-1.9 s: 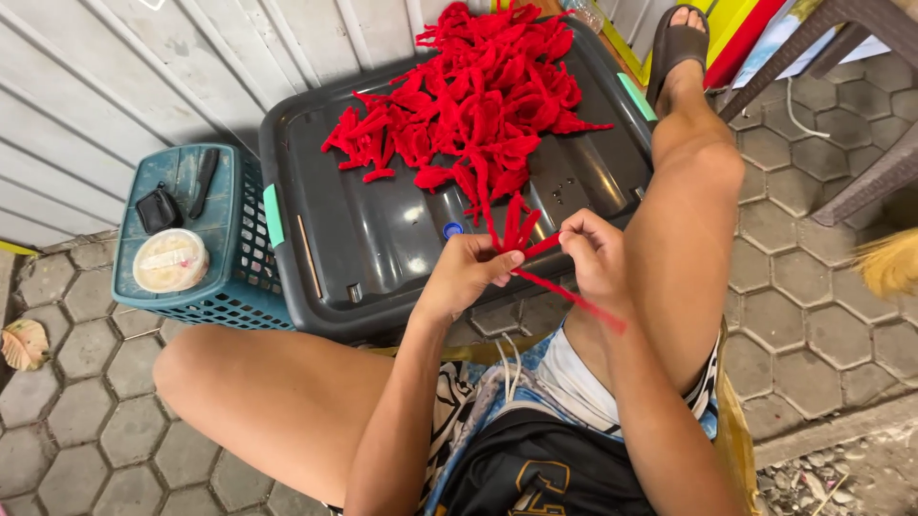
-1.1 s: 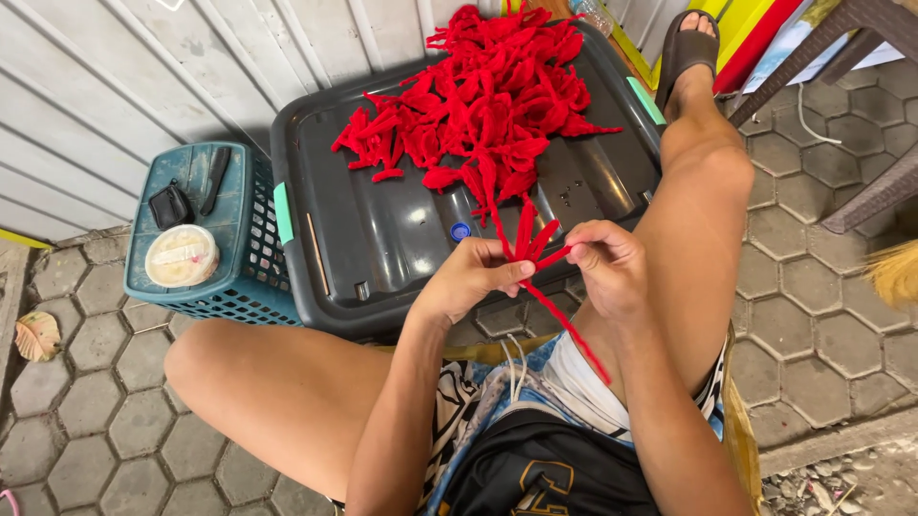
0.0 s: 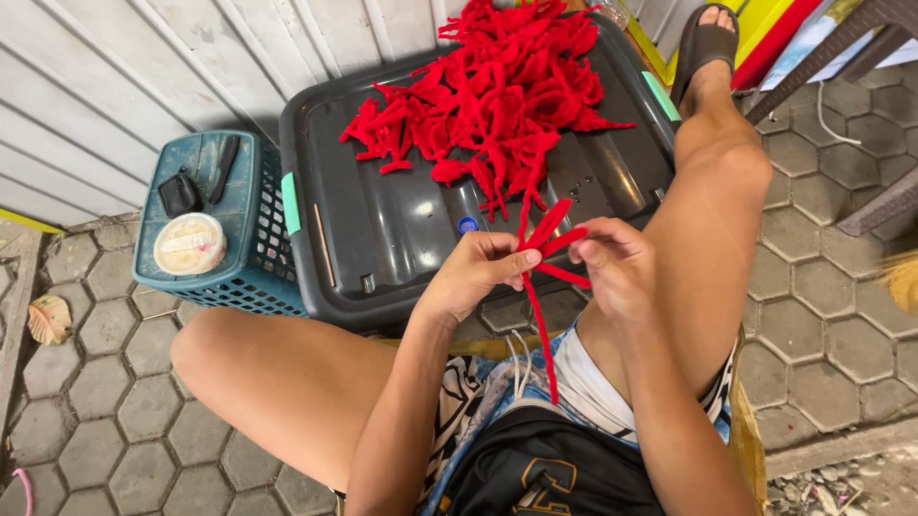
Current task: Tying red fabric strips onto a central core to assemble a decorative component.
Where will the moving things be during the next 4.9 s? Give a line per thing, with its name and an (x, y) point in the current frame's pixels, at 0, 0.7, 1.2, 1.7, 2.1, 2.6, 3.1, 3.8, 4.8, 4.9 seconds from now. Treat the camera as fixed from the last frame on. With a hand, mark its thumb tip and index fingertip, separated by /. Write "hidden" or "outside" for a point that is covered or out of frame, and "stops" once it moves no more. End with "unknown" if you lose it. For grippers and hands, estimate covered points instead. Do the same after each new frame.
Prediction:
left hand: (540, 257)/(534, 265) (547, 274)/(540, 278) (524, 237)/(528, 239) (520, 238)/(520, 237) (530, 244)/(529, 234) (527, 256)/(528, 246) (515, 248)/(517, 245) (503, 253)/(508, 256) (507, 253)/(516, 260) (511, 256)/(520, 264)
right hand: (583, 248)/(581, 232) (602, 235)/(580, 230) (585, 238)/(579, 224) (580, 237)/(572, 229) (572, 240)/(575, 221) (575, 239)/(580, 234) (552, 245)/(554, 244) (554, 245)/(553, 250) (571, 230)/(568, 235) (572, 230)/(570, 234)

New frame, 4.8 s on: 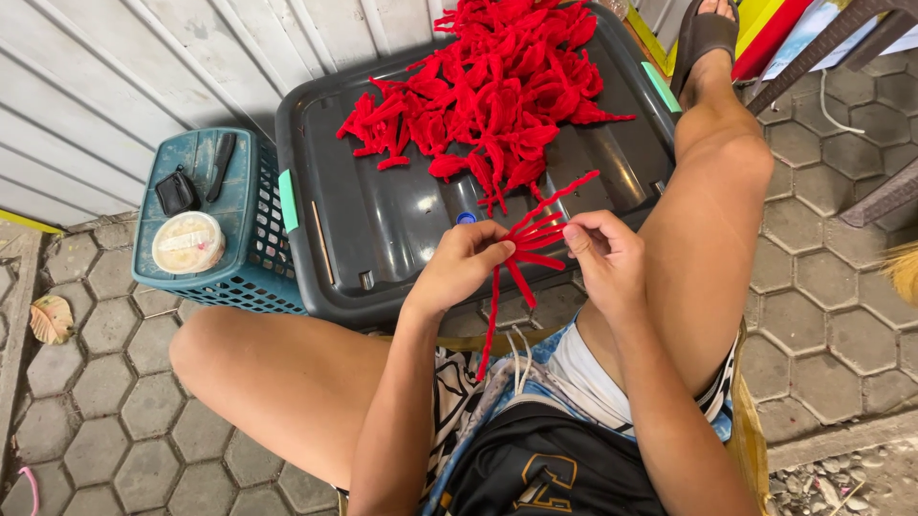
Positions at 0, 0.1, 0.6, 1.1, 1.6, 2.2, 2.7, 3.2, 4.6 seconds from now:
red pipe-cleaner bundle with long stems: (524, 244) (526, 244) (520, 225) (520, 220) (491, 197) (544, 226) (547, 225) (530, 225) (539, 276)
left hand: (506, 248)/(515, 255) (510, 251)/(519, 259) (506, 227)/(515, 236) (502, 219)/(508, 228) (500, 213)/(499, 212) (549, 229)/(546, 233) (547, 228)/(544, 236) (545, 234)/(580, 226) (553, 322)/(585, 305)
right hand: (570, 224)/(568, 229) (571, 224)/(570, 228) (561, 226)/(580, 216) (554, 230)/(567, 215) (512, 277)/(513, 269) (560, 232)/(558, 229) (548, 242)/(550, 241) (536, 262)/(544, 271) (544, 260)/(542, 250)

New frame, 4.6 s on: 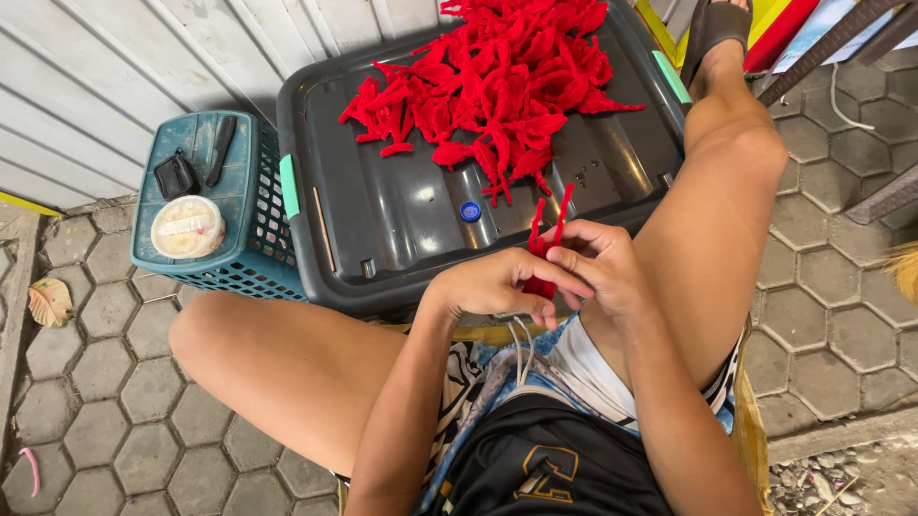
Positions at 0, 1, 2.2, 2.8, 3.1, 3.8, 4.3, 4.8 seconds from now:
red pipe-cleaner bundle with long stems: (542, 265) (522, 242) (523, 224) (528, 224) (526, 228) (543, 280) (539, 292) (546, 232)
left hand: (556, 312)/(589, 295) (504, 204)/(556, 197) (518, 210)/(551, 180) (483, 193)/(547, 168) (457, 186)/(548, 170) (515, 214)/(597, 292) (511, 218)/(578, 325) (564, 240)/(563, 215)
right hand: (548, 249)/(546, 239) (558, 225)/(549, 234) (537, 252)/(542, 254) (553, 246)/(545, 254) (552, 252)/(545, 260) (579, 245)/(555, 236) (557, 273)/(551, 267) (571, 241)/(575, 232)

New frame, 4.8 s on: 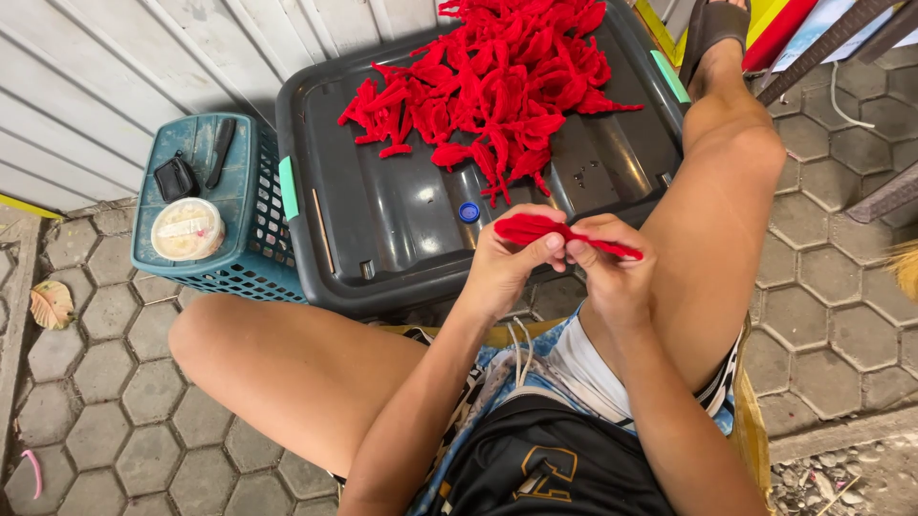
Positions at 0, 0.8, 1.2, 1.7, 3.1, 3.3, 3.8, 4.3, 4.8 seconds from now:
red pipe-cleaner bundle with long stems: (545, 232) (501, 215) (498, 211) (492, 211) (519, 232) (529, 245) (518, 238) (499, 232) (523, 240)
left hand: (563, 240)/(563, 215) (528, 215)/(525, 203) (522, 209)/(518, 196) (516, 212)/(512, 200) (532, 231)/(532, 222) (552, 251)/(548, 239) (540, 238)/(537, 229) (529, 231)/(525, 225) (546, 243)/(543, 231)
right hand: (570, 241)/(574, 232) (567, 227)/(568, 232) (561, 229)/(562, 236) (565, 233)/(556, 224) (542, 249)/(545, 244) (556, 235)/(554, 238) (529, 259)/(529, 257) (523, 251)/(527, 255) (547, 238)/(553, 243)

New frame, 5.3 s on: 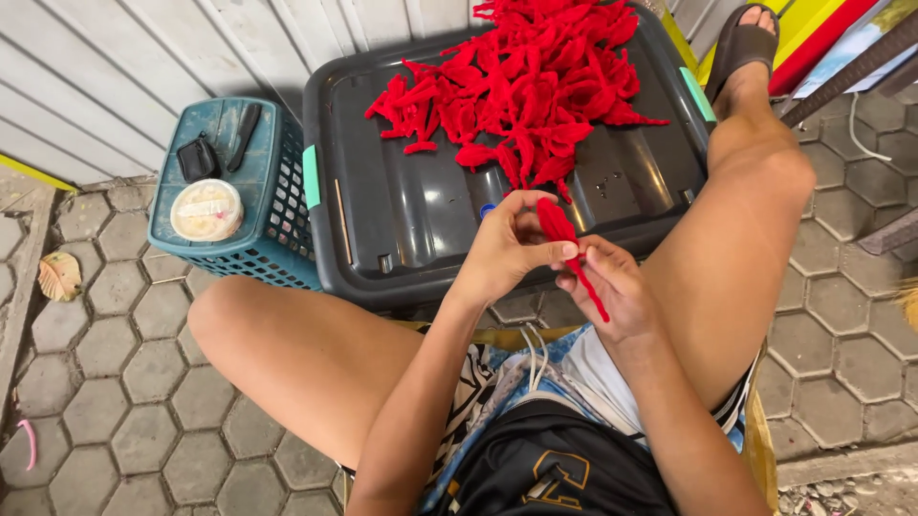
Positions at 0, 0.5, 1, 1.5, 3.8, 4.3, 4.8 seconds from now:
red pipe-cleaner bundle with long stems: (562, 235) (561, 242) (549, 251) (573, 228) (480, 188) hidden hidden
blue bottle cap: (488, 211) (488, 211) (488, 211) (488, 211) (488, 211) (448, 170) hidden
left hand: (581, 256)/(561, 201) (575, 227)/(572, 228) (556, 214)/(553, 243) (568, 227)/(569, 229) (464, 196)/(469, 185) (457, 167)/(460, 151) (426, 163)/(425, 154)
right hand: (587, 248)/(576, 253) (561, 263)/(571, 249) (551, 264)/(549, 261) (573, 246)/(569, 235) unknown

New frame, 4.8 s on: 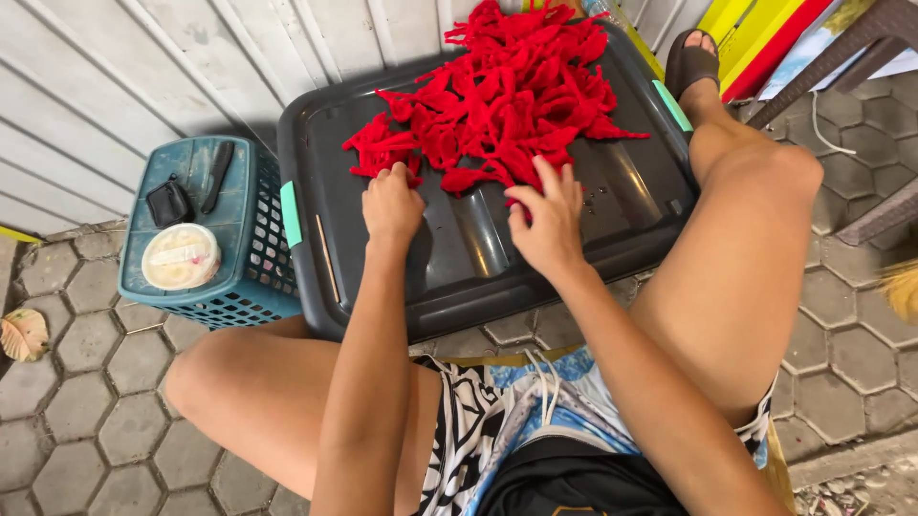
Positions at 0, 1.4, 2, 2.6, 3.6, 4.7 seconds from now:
red pipe-cleaner bundle: (406, 173) (539, 275) (551, 252) (555, 242) (513, 228) (545, 255)
left hand: (409, 193)/(406, 184) (515, 243)/(526, 261) (528, 251)/(529, 238) (517, 238)/(533, 256) (499, 223)/(505, 231) (534, 250)/(534, 252)
right hand: (515, 209)/(509, 196) (574, 263)/(573, 261) (610, 243)/(601, 236) (584, 251)/(586, 243) (537, 285)/(550, 308) (593, 247)/(596, 220)

